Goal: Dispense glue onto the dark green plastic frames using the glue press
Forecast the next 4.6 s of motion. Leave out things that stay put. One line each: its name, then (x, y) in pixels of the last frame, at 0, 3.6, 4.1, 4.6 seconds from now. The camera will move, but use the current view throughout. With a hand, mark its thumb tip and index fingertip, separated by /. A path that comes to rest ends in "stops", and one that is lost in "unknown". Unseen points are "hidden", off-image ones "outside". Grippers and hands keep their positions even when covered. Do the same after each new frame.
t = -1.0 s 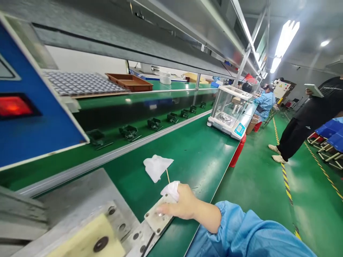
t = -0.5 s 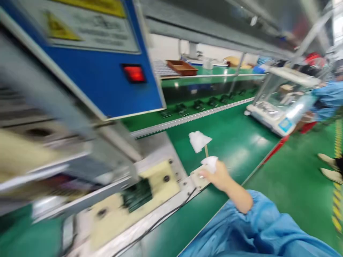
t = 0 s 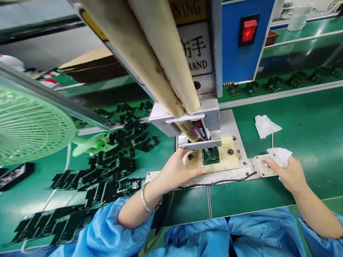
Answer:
dark green plastic frame: hidden (149, 104) (150, 98) (193, 185)
left hand: (207, 167)/(198, 147) (177, 101)/(164, 89) (159, 99)/(150, 91) (200, 185)/(202, 169)

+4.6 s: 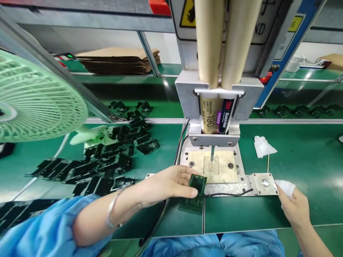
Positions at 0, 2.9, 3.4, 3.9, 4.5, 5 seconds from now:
dark green plastic frame: (194, 193) (212, 164) stops
crumpled white wipe: (286, 188) (293, 162) (277, 155) (285, 178) stops
wooden cotton swab: (268, 163) (289, 154) (269, 144) (271, 158) stops
right hand: (276, 186)/(273, 184) (288, 167)/(285, 164) (272, 157)/(270, 158) (275, 173)/(271, 171) (276, 174)/(279, 172) (274, 174)/(278, 172)

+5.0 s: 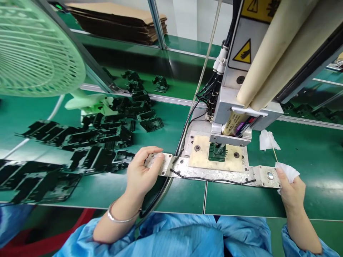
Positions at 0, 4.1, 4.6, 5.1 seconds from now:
dark green plastic frame: (217, 151) (188, 84) (192, 90) (192, 90)
dark green plastic frame: hidden (166, 83) (170, 106) (180, 155)
crumpled white wipe: (287, 173) hidden hidden (285, 190)
left hand: (161, 154)/(162, 153) (190, 90)/(185, 79) unknown

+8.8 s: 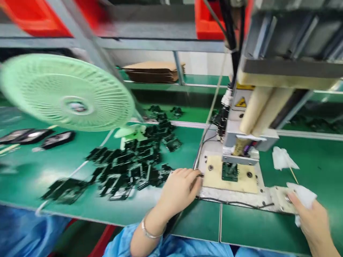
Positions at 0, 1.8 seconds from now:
left hand: (199, 178)/(201, 175) (215, 184)/(210, 162)

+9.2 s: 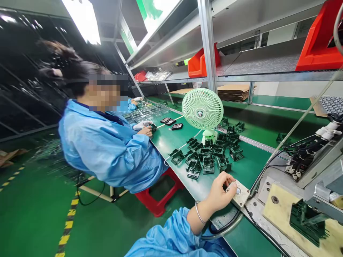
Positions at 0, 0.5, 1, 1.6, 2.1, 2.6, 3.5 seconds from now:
dark green plastic frame: (308, 222) (308, 222) (308, 222) (308, 222) (306, 212) (298, 254) outside
left hand: (235, 185)/(234, 184) (235, 184)/(234, 183) (235, 182)/(232, 179) (236, 181)/(231, 177) (315, 229)/(306, 195) (327, 247)/(311, 251) outside

